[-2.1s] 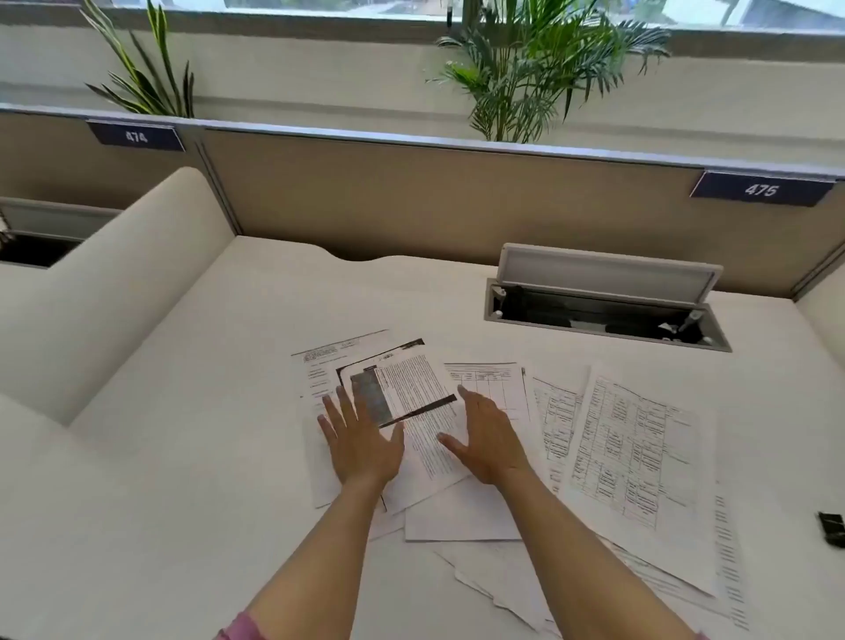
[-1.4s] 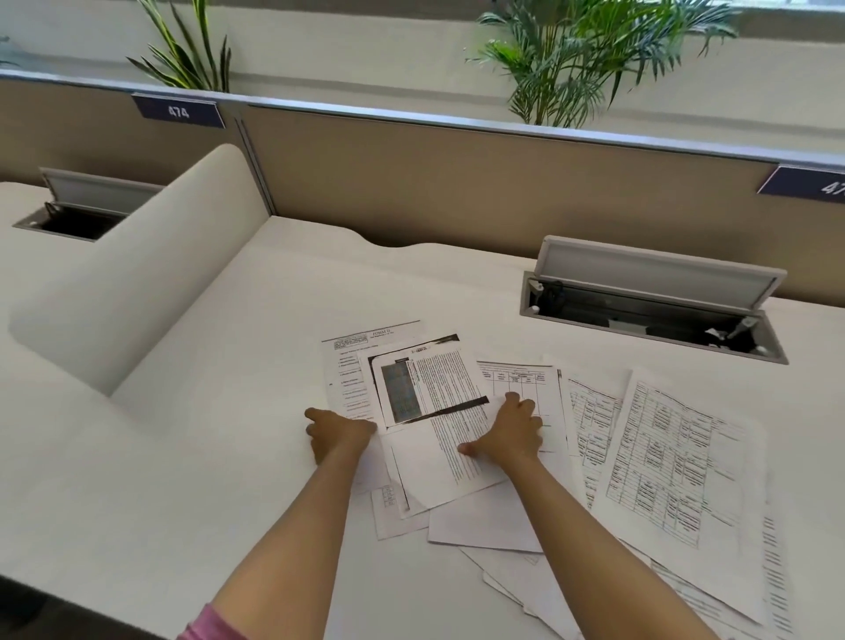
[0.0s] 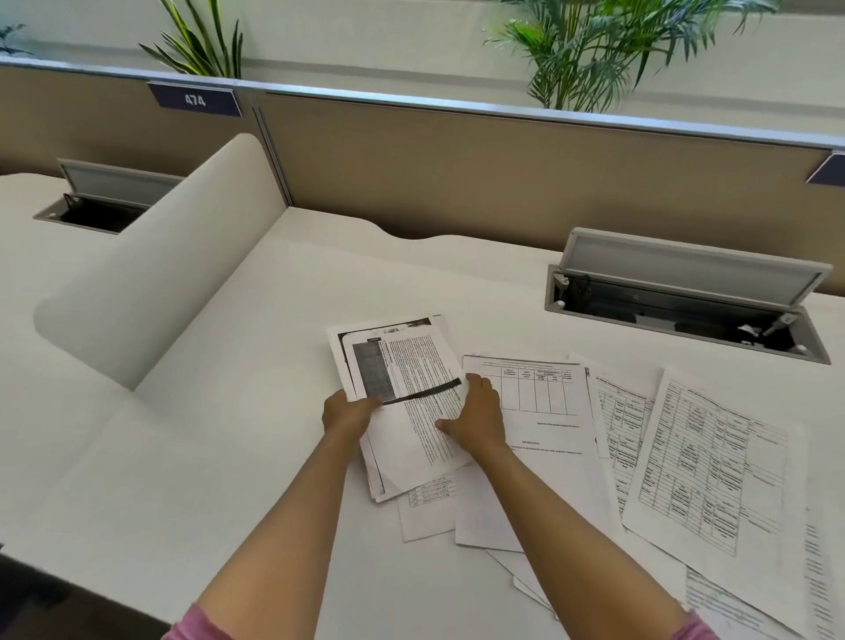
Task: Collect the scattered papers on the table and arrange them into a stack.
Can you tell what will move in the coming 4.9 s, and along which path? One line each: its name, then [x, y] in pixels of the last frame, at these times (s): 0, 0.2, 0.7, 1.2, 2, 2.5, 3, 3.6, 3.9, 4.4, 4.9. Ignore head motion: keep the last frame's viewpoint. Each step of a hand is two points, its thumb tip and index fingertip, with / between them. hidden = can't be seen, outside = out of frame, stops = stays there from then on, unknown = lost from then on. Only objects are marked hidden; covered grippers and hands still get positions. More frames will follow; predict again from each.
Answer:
stack of printed papers: [407, 406] [402, 398] [386, 344] [481, 433] [472, 446] [459, 455] [493, 444] [544, 409] [569, 345] [563, 376] [556, 389]
form sheet with blank table: [531, 449] [531, 449] [531, 455] [594, 466] hidden hidden hidden hidden hidden hidden hidden
left hand: [378, 399]/[370, 393] [357, 384]/[355, 380] [341, 354]/[340, 345] [437, 409]/[442, 403] [432, 432]/[429, 411] [423, 441]/[418, 422] [452, 424]/[448, 404] [511, 397]/[504, 379] [531, 345]/[520, 328] [536, 352]/[530, 327] [530, 389]/[520, 358]
right hand: [433, 418]/[468, 376] [480, 406]/[520, 376] [527, 450]/[595, 421] [581, 427]/[570, 433] [544, 457]/[599, 438] [545, 459]/[616, 434] [589, 440]/[580, 452] [581, 405]/[577, 399] [598, 372]/[612, 354] [590, 370]/[608, 350] [573, 405]/[591, 382]

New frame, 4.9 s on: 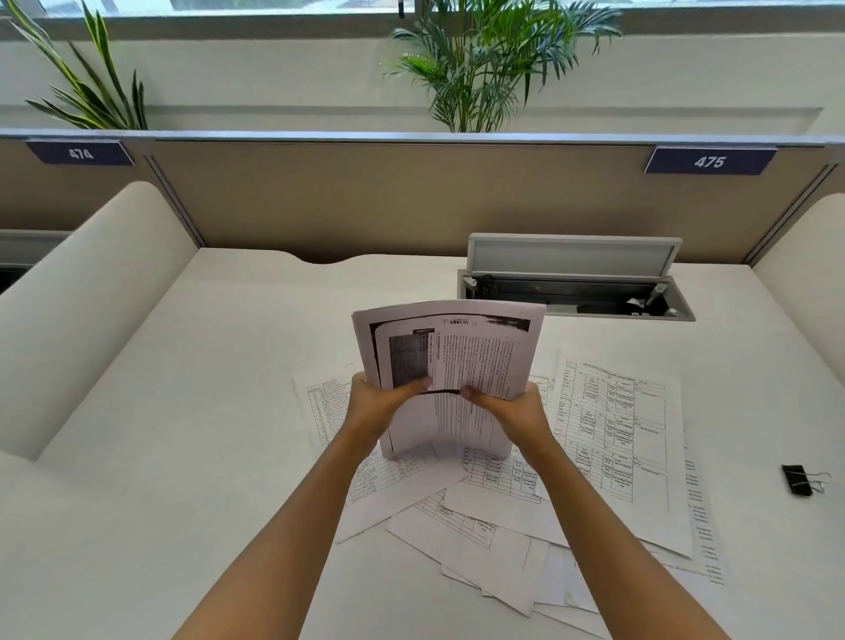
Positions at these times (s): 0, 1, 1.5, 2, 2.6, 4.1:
stack of printed papers: [449, 379] [264, 321] [337, 319] [435, 339] [424, 363] [431, 468]
sheet with long printed list: [372, 465] [365, 448] [432, 423] [598, 433] [607, 449] [537, 398]
left hand: [428, 383]/[416, 357] [270, 351]/[245, 354] [339, 346]/[320, 341] [428, 358]/[403, 358] [420, 379]/[399, 378] [414, 441]/[409, 442]
right hand: [467, 390]/[479, 366] [376, 440]/[430, 390] [488, 392]/[483, 406] [648, 440]/[657, 446] [618, 454]/[686, 461] [564, 398]/[556, 415]

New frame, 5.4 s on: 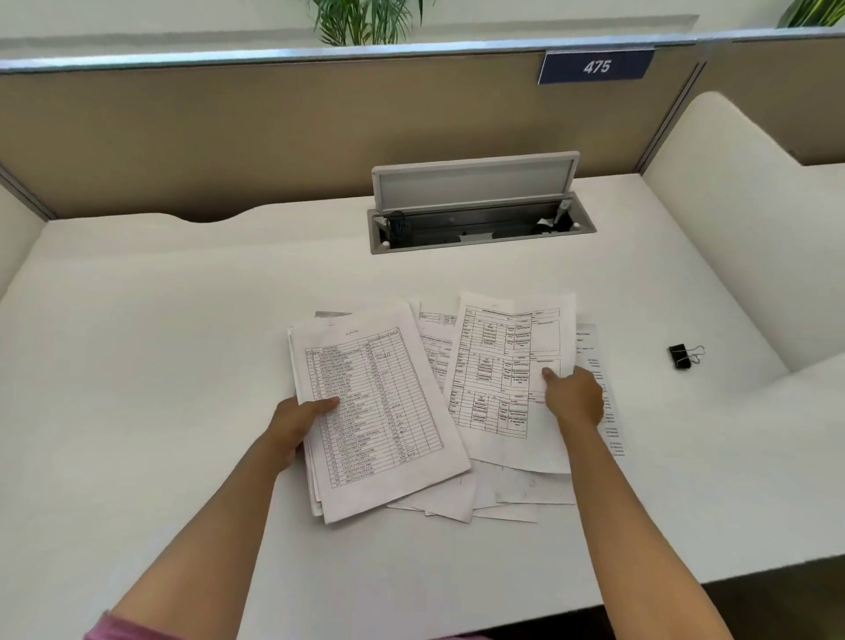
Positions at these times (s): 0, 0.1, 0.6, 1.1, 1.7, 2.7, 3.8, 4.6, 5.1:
stack of printed papers: [376, 409] [377, 409] [377, 410] [378, 411] [376, 417] [369, 417] [292, 339] [230, 351] [209, 361]
printed timetable sheet: [511, 380] [524, 387] [541, 400] [557, 384] [521, 278] hidden hidden hidden hidden
printed timetable sheet: [440, 369] [440, 369] [440, 369] [440, 369] [440, 369] [440, 369] [471, 416] [427, 322] [318, 396]
left hand: [340, 402]/[335, 394] [340, 402]/[335, 394] [341, 401]/[336, 392] [341, 401]/[335, 394] [343, 403]/[337, 393] [341, 400]/[335, 390] [270, 348]/[271, 342] [213, 365]/[228, 361] [190, 374]/[212, 370]
right hand: [547, 369]/[560, 378] [568, 381]/[587, 387] [584, 401]/[612, 395] [602, 361]/[611, 357] [563, 283]/[569, 278] [420, 373]/[455, 352] [503, 393]/[533, 375] [516, 297]/[528, 293] [385, 368]/[419, 344]

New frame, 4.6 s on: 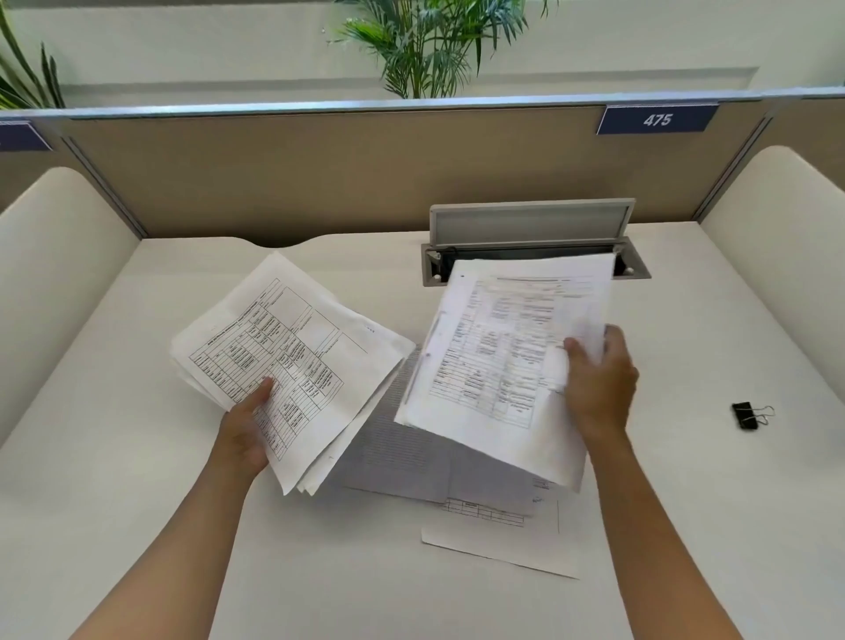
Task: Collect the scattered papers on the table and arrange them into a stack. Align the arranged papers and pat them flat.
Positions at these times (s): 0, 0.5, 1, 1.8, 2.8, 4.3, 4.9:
stack of printed papers: [291, 369] [271, 377] [273, 386] [378, 445] [385, 441] [408, 340] [408, 341]
printed timetable sheet: [508, 363] [405, 426] [404, 425] [528, 306] hidden hidden hidden
left hand: [276, 382]/[287, 379] [255, 388]/[273, 386] [255, 397]/[264, 396] [352, 423]/[347, 411] [360, 414]/[355, 410] [337, 253]/[331, 260] [338, 265]/[355, 291]
right hand: [574, 340]/[586, 337] [433, 399]/[468, 378] [408, 413]/[467, 377] [584, 304]/[587, 316] [399, 415]/[432, 373] [458, 237]/[475, 247] [465, 250]/[472, 260]

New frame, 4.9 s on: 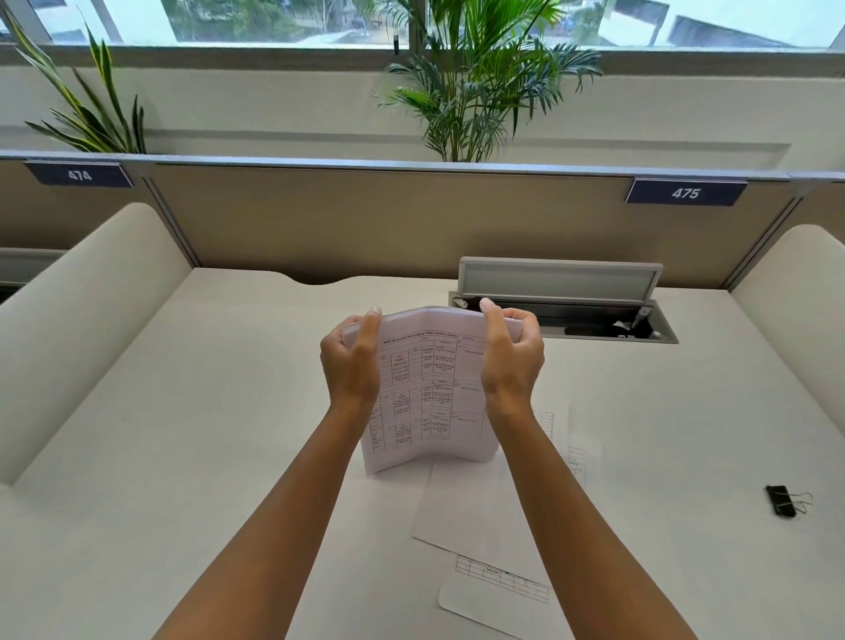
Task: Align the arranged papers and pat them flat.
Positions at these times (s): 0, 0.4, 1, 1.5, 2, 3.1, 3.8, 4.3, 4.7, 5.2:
stack of printed papers: [430, 389] [432, 392] [434, 401] [433, 409] [437, 415] [443, 431] [436, 431] [406, 437] [390, 436] [392, 435]
sheet with small table: [475, 508] [475, 508] [475, 508] [475, 508] [475, 508] [475, 508] [475, 508] [508, 493] [509, 457] [513, 458]
left hand: [373, 312]/[385, 336] [395, 331]/[396, 339] [411, 381]/[402, 362] [412, 405]/[397, 380] [420, 434]/[405, 402] [423, 468]/[412, 428] [415, 435]/[407, 422] [391, 448]/[384, 437] [378, 450]/[369, 438] [380, 447]/[371, 436]
right hand: [491, 307]/[497, 316] [469, 336]/[501, 322] [456, 399]/[467, 370] [453, 421]/[465, 387] [453, 441]/[467, 407] [459, 468]/[470, 434] [460, 465]/[471, 442] [506, 492]/[546, 467] [510, 461]/[554, 429] [513, 461]/[574, 411]

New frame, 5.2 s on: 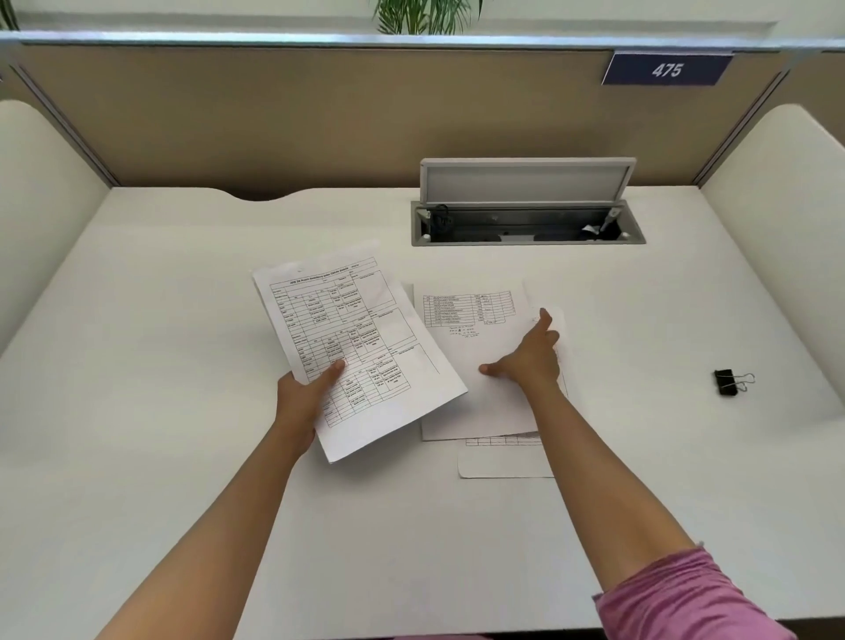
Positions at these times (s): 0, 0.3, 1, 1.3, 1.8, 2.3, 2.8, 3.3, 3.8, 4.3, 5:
stack of printed papers: [357, 352] [359, 350] [362, 345] [362, 346] [367, 351] [376, 360] [425, 382] [406, 401] [429, 394] [423, 392] [448, 365]
sheet with small table: [478, 362] [478, 353] [501, 395] [501, 397] [505, 396] [529, 382] [602, 338] [489, 366] hidden hidden hidden
left hand: [344, 365]/[335, 355] [346, 363]/[337, 352] [351, 357]/[343, 346] [349, 359]/[340, 348] [354, 362]/[342, 354] [361, 368]/[351, 358] [409, 391]/[401, 377] [406, 392]/[398, 379] [395, 378]/[395, 377] [403, 370]/[397, 376] [427, 369]/[423, 351]
right hand: [482, 367]/[541, 315] [510, 340]/[524, 333] [526, 393]/[569, 377] [513, 401]/[584, 375] [521, 401]/[586, 387] [575, 376]/[582, 381] [659, 361]/[653, 371] [543, 365]/[546, 363] [465, 392]/[494, 361] [451, 393]/[494, 364] [467, 363]/[477, 347]

